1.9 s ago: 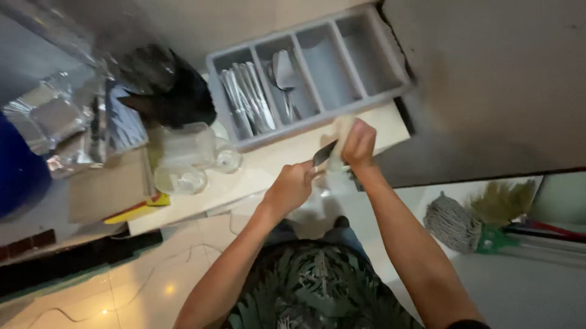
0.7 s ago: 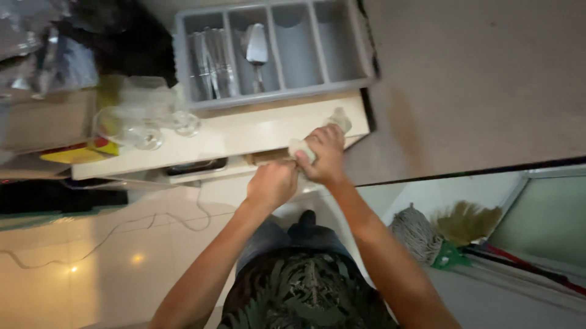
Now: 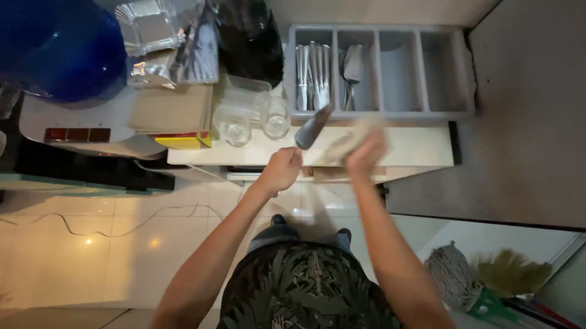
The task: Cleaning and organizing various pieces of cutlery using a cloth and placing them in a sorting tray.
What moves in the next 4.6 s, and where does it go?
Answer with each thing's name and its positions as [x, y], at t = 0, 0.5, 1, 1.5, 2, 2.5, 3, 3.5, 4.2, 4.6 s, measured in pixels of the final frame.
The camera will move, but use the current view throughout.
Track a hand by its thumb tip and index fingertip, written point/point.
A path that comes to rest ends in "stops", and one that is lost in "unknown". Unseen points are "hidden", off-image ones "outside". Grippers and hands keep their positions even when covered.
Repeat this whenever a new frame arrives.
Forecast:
beige wiping cloth: [348, 146] [342, 127] [337, 135] [315, 136] [321, 141] [334, 151] [337, 161] [342, 163] [327, 147] [337, 149]
steel cake server: [305, 138] [310, 141] [316, 144] [309, 126] [302, 108] [345, 110] [334, 140] [331, 160] [272, 141] [274, 130]
left hand: [300, 153]/[299, 162] [302, 166]/[300, 170] [310, 159]/[307, 169] [312, 160]/[318, 167] [301, 139]/[307, 138] [317, 162]/[320, 153] [326, 133]/[333, 129] [304, 143]/[306, 140] [263, 142]/[269, 133] [288, 134]/[295, 130]
right hand: [383, 129]/[372, 124] [304, 139]/[302, 134] [357, 114]/[356, 108] [327, 109]/[328, 115] [340, 108]/[336, 93] [342, 120]/[344, 124] [333, 144]/[336, 133] [351, 140]/[347, 115] [353, 117]/[340, 125] [347, 128]/[342, 139]

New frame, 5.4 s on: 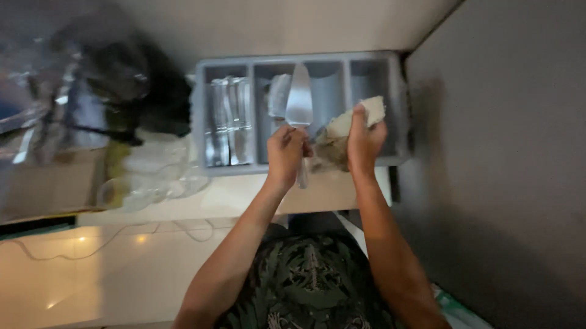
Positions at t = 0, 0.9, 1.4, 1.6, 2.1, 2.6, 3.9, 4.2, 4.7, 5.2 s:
beige wiping cloth: [344, 133] [345, 140] [333, 139] [332, 138] [313, 139] [318, 145] [299, 154] [275, 174] [339, 150] [295, 151]
steel cake server: [299, 117] [322, 111] [311, 114] [310, 111] stops
steel cake server: [279, 104] [279, 104] [279, 104] [279, 104] [279, 104] [270, 103] [259, 174] [259, 182] [260, 193] hidden
left hand: [301, 131]/[305, 134] [319, 123]/[316, 126] [323, 125]/[321, 128] [320, 131]/[314, 137] [280, 138]/[279, 127] [282, 146]/[281, 142] [278, 181]/[284, 182] [276, 186]/[278, 187] [279, 187]/[281, 192] [303, 175]/[300, 147]
right hand: [360, 108]/[363, 105] [355, 118]/[359, 112] [341, 115]/[346, 112] [337, 115]/[342, 111] [321, 114]/[318, 113] [333, 124]/[332, 119] [298, 148]/[302, 136] [279, 169]/[285, 149] [356, 131]/[340, 123] [314, 132]/[331, 115]

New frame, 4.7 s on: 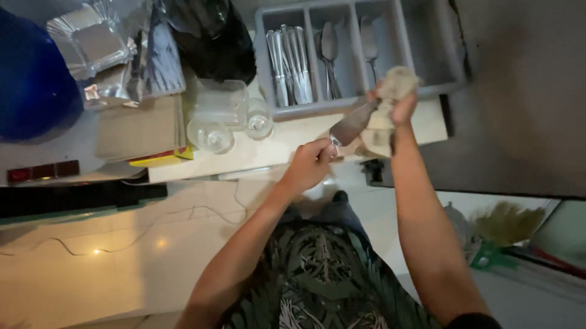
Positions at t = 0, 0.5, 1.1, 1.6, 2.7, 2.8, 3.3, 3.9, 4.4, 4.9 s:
beige wiping cloth: [386, 110] [350, 106] [330, 114] [333, 124] [333, 120] [330, 125] [343, 131] [338, 146] [336, 135] [360, 140]
steel cake server: [344, 133] hidden hidden hidden [340, 125] [341, 126] [353, 106] [323, 133] [335, 122] [342, 117]
left hand: [330, 148]/[333, 154] [362, 131]/[358, 100] [322, 152]/[331, 146] [318, 152]/[323, 145] [310, 125]/[333, 138] [306, 127]/[328, 149] [345, 141]/[335, 151] [323, 127]/[320, 129] [307, 114]/[316, 115] [316, 109]/[329, 103]
right hand: [406, 87]/[388, 80] [374, 82]/[389, 63] [334, 98]/[342, 81] [348, 86]/[340, 88] [322, 151]/[347, 112] [336, 140]/[345, 112] [354, 119]/[350, 115] [342, 139]/[341, 132] [337, 135]/[337, 128] [399, 106]/[378, 116]

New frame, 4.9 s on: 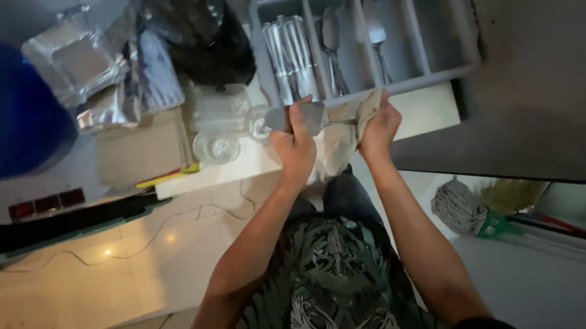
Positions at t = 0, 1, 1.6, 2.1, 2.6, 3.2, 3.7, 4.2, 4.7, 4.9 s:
beige wiping cloth: [348, 133] [429, 38] [380, 63] [373, 65] [345, 74] [350, 74] [337, 84] [304, 98] [333, 99] [302, 123]
steel cake server: [313, 119] [341, 46] [354, 54] [351, 16] stops
steel serving spoon: hidden hidden hidden hidden hidden [288, 91] [308, 98] [310, 129] [300, 138] [302, 155]
left hand: [295, 107]/[309, 99] [334, 90]/[338, 91] [347, 86]/[345, 91] [322, 95]/[323, 78] [291, 103]/[292, 99] [295, 106]/[287, 105] [310, 122]/[315, 117] [306, 151]/[306, 150] [295, 149]/[301, 158] [305, 159]/[308, 162]
right hand: [385, 94]/[364, 106] [423, 47]/[455, 19] [377, 70]/[391, 56] [370, 77]/[383, 59] [338, 86]/[344, 62] [338, 84]/[346, 66] [340, 89]/[352, 71] [307, 96]/[311, 92] [361, 88]/[357, 88] [307, 132]/[301, 130]

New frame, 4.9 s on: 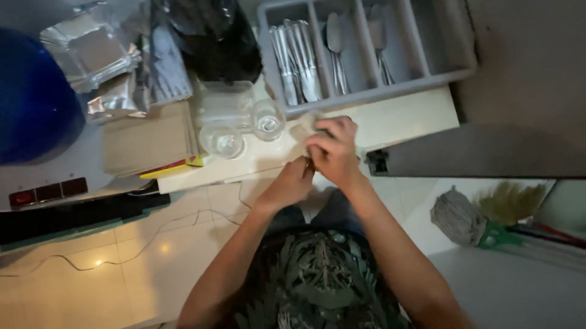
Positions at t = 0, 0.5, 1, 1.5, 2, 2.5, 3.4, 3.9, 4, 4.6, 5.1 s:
beige wiping cloth: [309, 131] [355, 132] [387, 121] [361, 118] [366, 135] [392, 127] [353, 133] [347, 143] [339, 142] [348, 144] [327, 171]
steel serving spoon: [309, 163] [347, 147] [343, 132] [354, 136] [367, 141] [370, 124] [315, 145] [316, 147] [322, 136] [353, 127] [312, 157]
left hand: [311, 166]/[313, 169] [337, 160]/[339, 159] [335, 126]/[343, 147] [365, 151]/[364, 144] [362, 153]/[362, 152] [371, 131]/[373, 140] [329, 139]/[321, 148] [308, 142]/[319, 151] [311, 137]/[338, 127] [336, 148]/[323, 141] [293, 154]/[296, 162]
right hand: [314, 140]/[309, 138] [376, 113]/[373, 116] [424, 86]/[407, 85] [367, 117]/[363, 108] [377, 113]/[369, 117] [400, 91]/[382, 95] [374, 110]/[356, 125] [390, 115]/[352, 119] [369, 127]/[331, 135] [359, 134]/[350, 132] [334, 164]/[327, 157]

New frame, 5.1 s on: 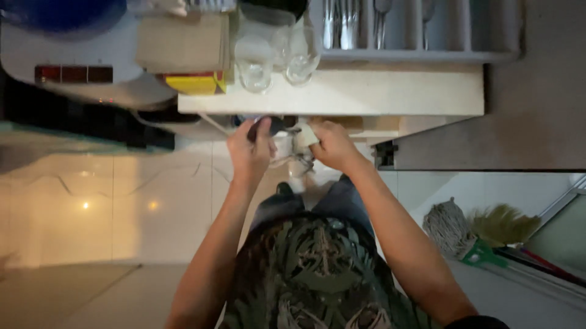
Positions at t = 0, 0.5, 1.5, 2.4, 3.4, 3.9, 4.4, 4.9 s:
beige wiping cloth: [303, 148] [376, 114] [416, 102] [426, 78] [410, 80] [407, 78] [376, 55] [374, 55]
steel serving spoon: [287, 130] [286, 116] [435, 6] [412, 26] [425, 12] stops
steel cake server: [382, 7] [382, 7] [382, 7] [382, 7] [382, 7] [382, 7] [382, 7] [345, 14]
left hand: [268, 122]/[269, 131] [262, 113]/[269, 111] [426, 21]/[427, 29] [409, 42]/[408, 44] [402, 72]/[412, 56] [398, 73]/[404, 44] [354, 43]/[354, 37] [346, 61]/[341, 60]
right hand: [311, 142]/[305, 133] [396, 96]/[398, 88] [424, 56]/[417, 58] [449, 36]/[450, 35] [438, 42]/[428, 41] [432, 34]/[414, 35] [370, 47]/[383, 20] [370, 43]/[382, 23]

